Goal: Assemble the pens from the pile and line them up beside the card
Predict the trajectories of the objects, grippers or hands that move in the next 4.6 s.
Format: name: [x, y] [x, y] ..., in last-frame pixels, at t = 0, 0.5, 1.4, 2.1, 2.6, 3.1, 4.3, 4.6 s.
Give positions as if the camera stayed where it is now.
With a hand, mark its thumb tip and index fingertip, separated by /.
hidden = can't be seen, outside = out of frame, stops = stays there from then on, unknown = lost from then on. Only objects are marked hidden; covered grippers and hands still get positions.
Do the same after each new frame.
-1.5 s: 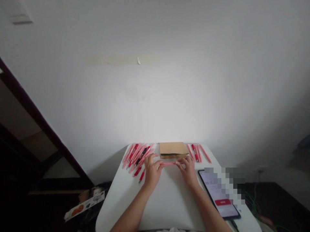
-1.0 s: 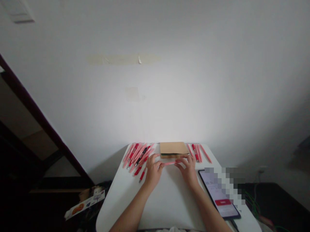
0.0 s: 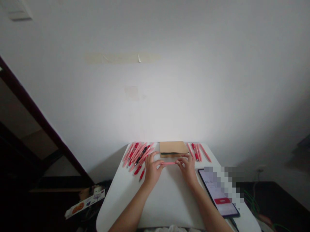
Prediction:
pink pen: [168, 164] [167, 163] [184, 160] [187, 163] stops
left hand: [164, 164]/[164, 163] [163, 163]/[163, 163] [165, 166]/[166, 163] [169, 176]/[172, 167] stops
right hand: [178, 160]/[177, 161] [175, 162]/[175, 162] [191, 154]/[186, 153] [198, 153]/[191, 160] [197, 156]/[196, 162] stops

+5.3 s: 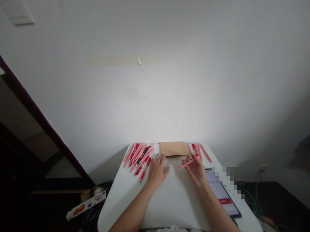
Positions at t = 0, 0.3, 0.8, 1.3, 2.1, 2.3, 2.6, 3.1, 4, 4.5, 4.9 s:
pink pen: [187, 164] [188, 159] [184, 156] [188, 158] stops
brown card notebook: [174, 150] [173, 151] [171, 154] [168, 159] [170, 170] [170, 171] [173, 174] stops
left hand: [168, 167]/[166, 155] [168, 168]/[167, 160] [169, 172]/[168, 165] [173, 173]/[172, 169] [172, 173]/[173, 169] [172, 174]/[173, 167] [174, 177]/[172, 164] stops
right hand: [194, 155]/[193, 154] [196, 154]/[191, 154] [186, 157]/[187, 159] [183, 157]/[182, 156] [183, 157]/[183, 157] [181, 158]/[179, 157] [180, 158]/[179, 159] stops

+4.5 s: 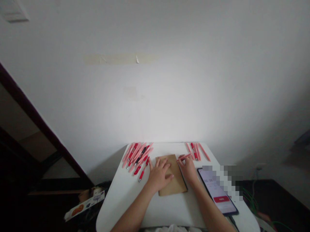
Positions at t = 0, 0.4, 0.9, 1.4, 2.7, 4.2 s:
pink pen: [184, 157] [185, 157] [190, 158] [193, 159] [184, 157] hidden
right hand: [178, 158]/[179, 160] [179, 158]/[179, 160] [185, 155]/[182, 156] [196, 153]/[192, 155] [184, 155]/[180, 154] [192, 147]/[193, 148]

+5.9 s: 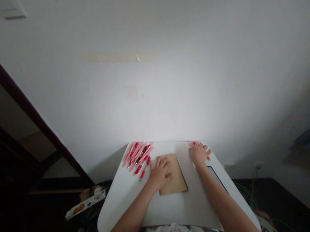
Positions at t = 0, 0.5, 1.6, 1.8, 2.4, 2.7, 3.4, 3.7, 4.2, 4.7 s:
brown card notebook: [171, 173] [171, 173] [172, 154] [174, 151] [174, 148] stops
red and clear pen: [145, 169] [145, 169] [145, 169] [145, 169] [145, 169] [145, 169] [147, 168] [147, 168] [148, 167] [169, 164]
left hand: [172, 175]/[171, 163] [173, 175]/[172, 163] [163, 165]/[163, 160] [163, 165]/[162, 159] [165, 164]/[161, 156] [165, 164]/[161, 156] [155, 161]/[152, 157] [152, 161]/[151, 158] [154, 161]/[154, 160] [167, 166]/[168, 164]
right hand: [193, 148]/[196, 146] [184, 152]/[182, 148] [181, 159]/[183, 159] [180, 159]/[184, 159] [179, 159]/[182, 153] [178, 158]/[182, 153] [179, 158]/[182, 152] [180, 158]/[182, 151] [180, 158]/[178, 154] [174, 166]/[170, 162]

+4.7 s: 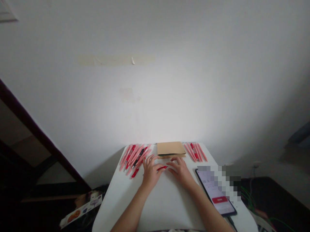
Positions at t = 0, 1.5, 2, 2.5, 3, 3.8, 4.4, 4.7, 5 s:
left hand: [163, 168]/[165, 167] [161, 166]/[162, 165] [160, 166]/[160, 164] [159, 165]/[160, 165] stops
right hand: [170, 168]/[167, 164] [172, 164]/[169, 164] [174, 163]/[172, 164] stops

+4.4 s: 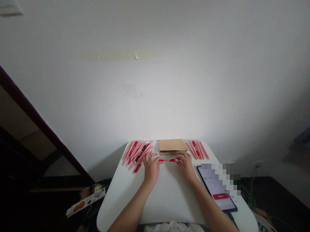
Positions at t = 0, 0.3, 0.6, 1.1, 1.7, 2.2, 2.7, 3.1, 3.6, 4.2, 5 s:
right hand: [176, 158]/[174, 160] [174, 159]/[173, 161] [175, 159]/[174, 159] [177, 157]/[175, 158] [178, 156]/[177, 157] [179, 156]/[177, 159] [179, 156]/[177, 159] [179, 156]/[178, 156] stops

